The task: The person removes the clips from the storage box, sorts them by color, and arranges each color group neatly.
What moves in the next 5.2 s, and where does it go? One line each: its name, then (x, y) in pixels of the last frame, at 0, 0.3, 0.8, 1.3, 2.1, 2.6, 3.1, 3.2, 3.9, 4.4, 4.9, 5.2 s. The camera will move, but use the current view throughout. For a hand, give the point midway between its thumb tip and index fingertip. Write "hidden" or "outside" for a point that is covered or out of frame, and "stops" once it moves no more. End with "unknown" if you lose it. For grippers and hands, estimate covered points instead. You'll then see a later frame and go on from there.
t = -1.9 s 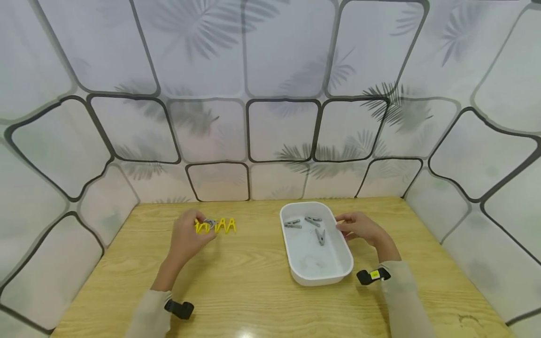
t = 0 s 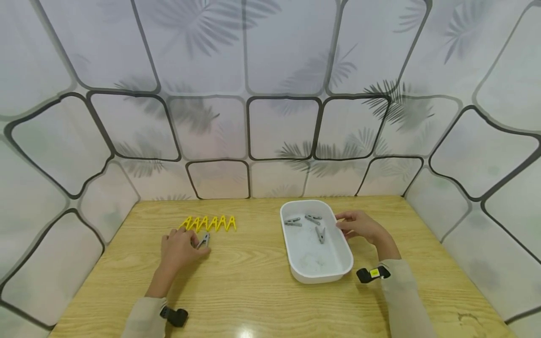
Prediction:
left hand: (203, 249) (202, 248) (201, 249) (201, 248) (217, 229) (257, 216) (293, 211) (296, 212) (301, 217) (299, 221) (299, 224) (300, 225)

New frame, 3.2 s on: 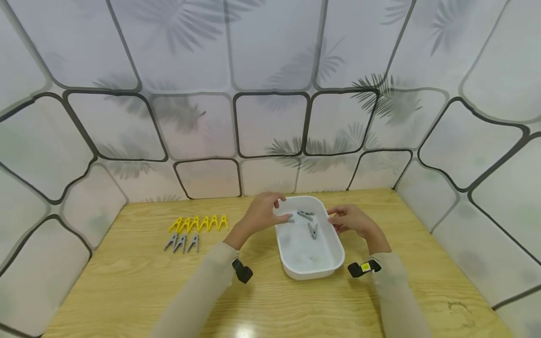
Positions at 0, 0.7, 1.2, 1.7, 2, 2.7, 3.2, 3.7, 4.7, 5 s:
gray clip: (288, 219) (288, 219) (289, 218) (290, 219) (290, 217) (292, 215) (291, 215) (291, 214) (282, 209) (274, 207)
left hand: (288, 209) (293, 214) (292, 218) (291, 221) (292, 222) (293, 221) (293, 219) (292, 218) (285, 211) (274, 209)

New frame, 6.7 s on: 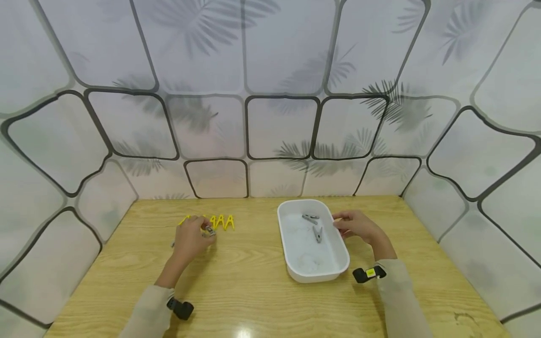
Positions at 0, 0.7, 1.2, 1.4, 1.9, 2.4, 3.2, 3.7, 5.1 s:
left hand: (212, 232) (210, 237) (212, 241) (213, 242) (214, 243) (214, 243) (213, 240) (215, 238) (302, 217)

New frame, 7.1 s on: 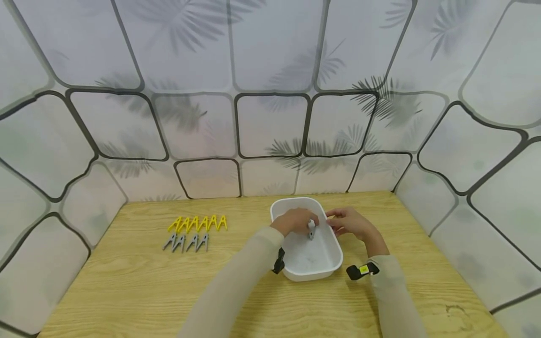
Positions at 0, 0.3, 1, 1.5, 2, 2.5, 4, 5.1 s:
gray clip: (311, 231) (308, 234) (306, 239) (306, 238) (300, 232) (285, 225) (218, 223) (215, 235)
left hand: (313, 228) (307, 229) (299, 237) (298, 236) (291, 232) (275, 226) (216, 232) (214, 243)

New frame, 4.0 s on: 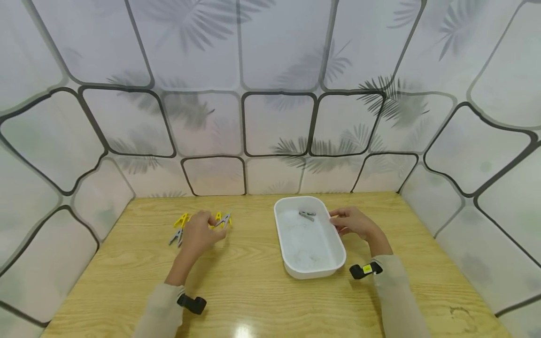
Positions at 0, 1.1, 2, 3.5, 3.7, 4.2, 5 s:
gray clip: (223, 221) (220, 232) (220, 234) hidden hidden (219, 237) (219, 237)
left hand: (221, 229) (219, 240) (218, 243) (234, 231) (248, 219) (298, 206) (311, 218)

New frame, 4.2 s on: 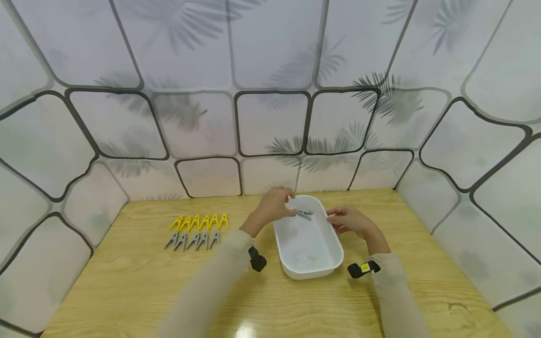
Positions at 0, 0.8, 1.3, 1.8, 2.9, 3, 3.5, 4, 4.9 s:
gray clip: (304, 214) (310, 213) (310, 216) (309, 219) (304, 212) (304, 212) (295, 206) (270, 200) (226, 226)
left hand: (295, 206) (308, 218) (303, 218) (307, 221) (305, 217) (304, 216) (294, 208) (268, 202) (226, 229)

